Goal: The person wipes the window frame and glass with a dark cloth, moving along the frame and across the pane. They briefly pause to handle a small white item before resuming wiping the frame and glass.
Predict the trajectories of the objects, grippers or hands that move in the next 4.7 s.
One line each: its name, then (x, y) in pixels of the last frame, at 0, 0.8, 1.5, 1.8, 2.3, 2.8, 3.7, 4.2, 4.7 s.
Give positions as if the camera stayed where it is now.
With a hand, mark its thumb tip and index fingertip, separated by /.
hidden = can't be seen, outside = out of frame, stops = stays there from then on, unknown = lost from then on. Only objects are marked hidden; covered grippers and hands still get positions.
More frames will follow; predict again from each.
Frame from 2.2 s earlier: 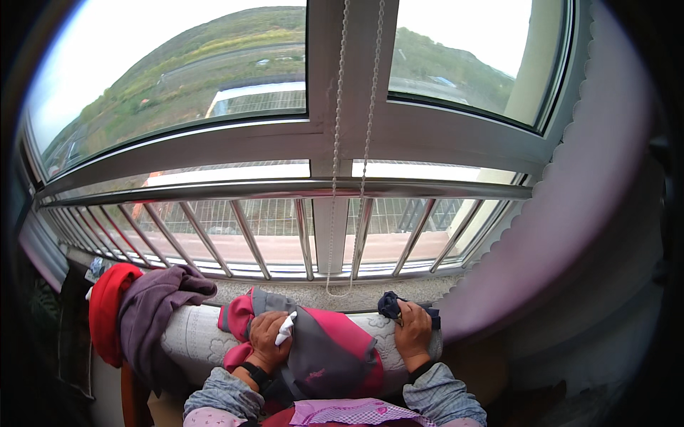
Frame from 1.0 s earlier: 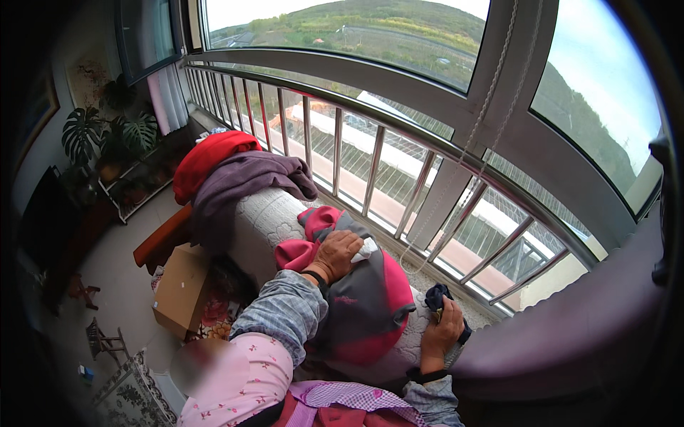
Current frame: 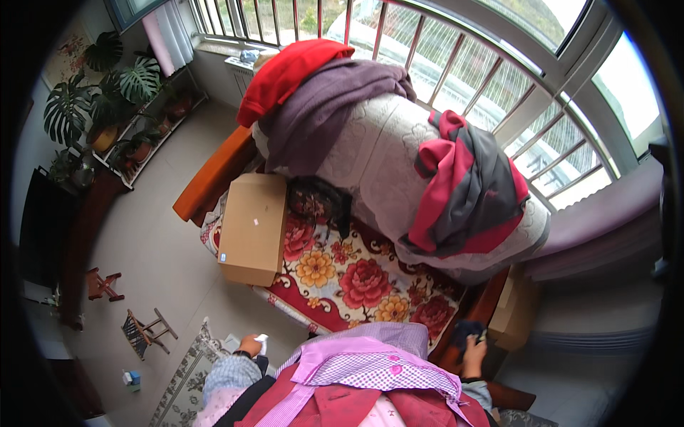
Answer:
dark navy cloth: (467, 333) (427, 376) (259, 308) (193, 304) (172, 261) (151, 224) (133, 180) (125, 163) (144, 116)
small white tissue: (262, 343) (309, 358) (214, 320) (209, 316) (179, 275) (154, 235) (125, 192) (126, 166) (141, 121)
left hand: (261, 341)/(261, 340) (302, 359)/(307, 356) (212, 321)/(220, 310) (209, 324)/(216, 318) (170, 272)/(186, 273) (151, 232)/(168, 237) (119, 186)/(131, 195) (123, 158)/(132, 169) (142, 118)/(148, 129)
right hand: (471, 335)/(478, 329) (433, 374)/(439, 370) (269, 316)/(265, 301) (204, 313)/(191, 298) (175, 267)/(172, 254) (149, 235)/(145, 223) (132, 189)/(139, 187) (124, 157)/(129, 157) (138, 120)/(143, 110)

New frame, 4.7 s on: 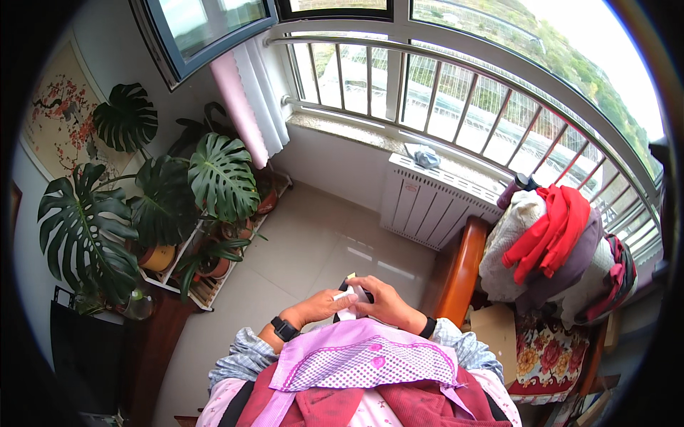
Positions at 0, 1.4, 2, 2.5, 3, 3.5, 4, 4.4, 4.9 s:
dark navy cloth: (354, 291) (379, 123) (329, 78) (331, 46) (331, 44) (362, 51) (314, 48) (296, 43) (307, 46)
small white tissue: (349, 301) (398, 128) (454, 58) (455, 68) (458, 70) (470, 78) (480, 85) (489, 88) (494, 86)
left hand: (354, 298)/(356, 305) (364, 142)/(359, 125) (331, 81)/(327, 76) (352, 49)/(346, 36) (350, 42)/(343, 36) (381, 52)/(375, 42) (339, 42)/(332, 38) (304, 42)/(298, 37) (313, 44)/(307, 38)
right hand: (353, 305)/(352, 284) (392, 127)/(391, 119) (450, 54)/(453, 48) (459, 59)/(461, 58) (462, 61)/(464, 60) (473, 68)/(476, 66) (483, 75)/(487, 72) (491, 80)/(496, 77) (493, 79)/(499, 77)

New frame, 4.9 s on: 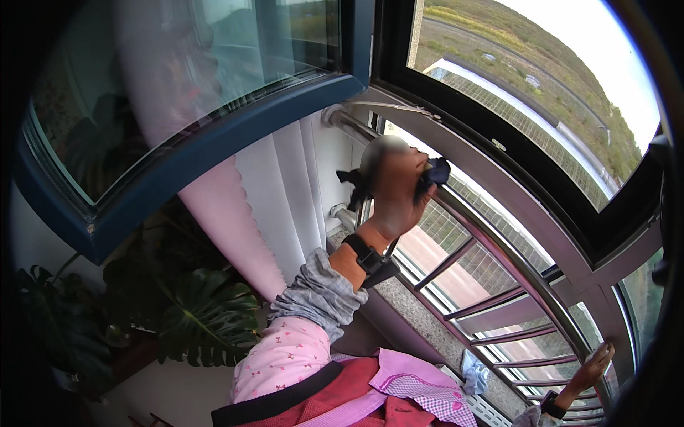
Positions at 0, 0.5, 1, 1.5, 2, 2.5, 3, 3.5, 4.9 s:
dark navy cloth: (411, 175) (380, 155) (504, 252) (501, 259) (483, 247) (490, 257) (484, 250) (433, 209) (384, 139)
small white tissue: (598, 354) (593, 350) (590, 347) (589, 346) (588, 346) (589, 346) (586, 345) (585, 347) (588, 353)
left hand: (426, 176)/(418, 154) (416, 153)/(405, 143) (517, 268)/(521, 242) (512, 274)/(516, 251) (512, 254)/(509, 235) (517, 268)/(515, 249) (529, 265)/(524, 248) (487, 211)/(473, 201) (395, 136)/(383, 134)

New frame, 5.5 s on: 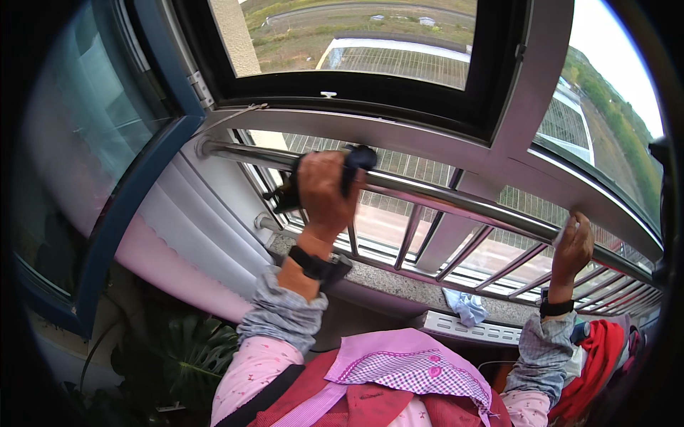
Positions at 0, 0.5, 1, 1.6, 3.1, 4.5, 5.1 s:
dark navy cloth: (326, 173) (312, 170) (437, 190) (491, 222) (511, 325) (598, 236) (606, 256)
small white tissue: (562, 232) (556, 231) (556, 232) (551, 230) (513, 305) (442, 164) (438, 163)
left hand: (352, 169)/(339, 156) (345, 161)/(329, 152) (442, 202)/(436, 179) (517, 232)/(529, 205) (517, 336)/(519, 301) (445, 177)/(432, 177) (440, 178)/(428, 175)
right hand: (573, 219)/(575, 214) (568, 215)/(570, 211) (566, 214)/(569, 210) (562, 212)/(565, 211) (508, 336)/(494, 309) (597, 238)/(604, 230) (611, 242)/(617, 234)

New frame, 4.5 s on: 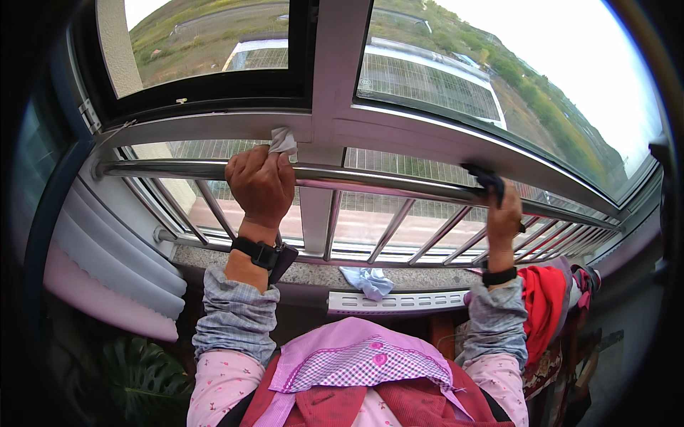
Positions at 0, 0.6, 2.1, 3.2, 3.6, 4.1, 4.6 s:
dark navy cloth: (491, 185) (506, 202) (560, 219) (518, 203) (572, 220) (571, 218) (578, 217)
small white tissue: (282, 142) (279, 143) (410, 159) (402, 158) (385, 159) (370, 158) (495, 182)
left hand: (284, 154)/(277, 157) (280, 155)/(274, 156) (417, 169)/(402, 170) (408, 169)/(390, 170) (392, 169)/(375, 175) (381, 174)/(368, 169) (497, 203)/(489, 192)
right hand: (489, 186)/(496, 177) (509, 188)/(516, 179) (566, 206)/(571, 199) (526, 216)/(533, 203) (577, 218)/(584, 213) stops

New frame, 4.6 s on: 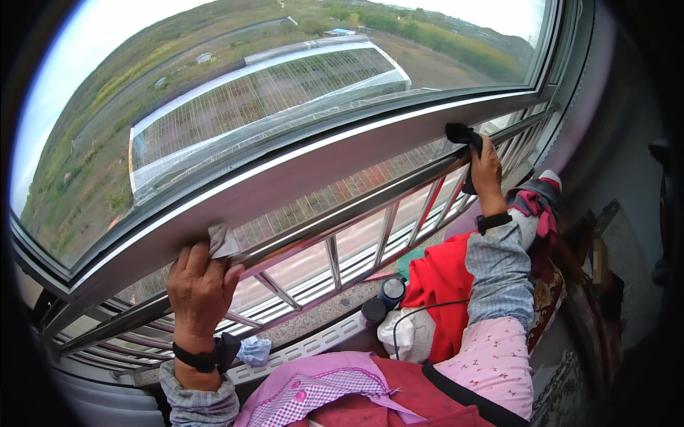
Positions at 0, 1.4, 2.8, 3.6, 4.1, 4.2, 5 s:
dark navy cloth: (467, 146) (480, 173) (495, 154) stops
small white tissue: (222, 241) (216, 251) (212, 252) stops
left hand: (237, 267)/(219, 259) (251, 277)/(218, 258) (245, 278)/(214, 260) stops
right hand: (471, 144)/(477, 134) (494, 157)/(488, 141) (486, 140)/(494, 130) stops

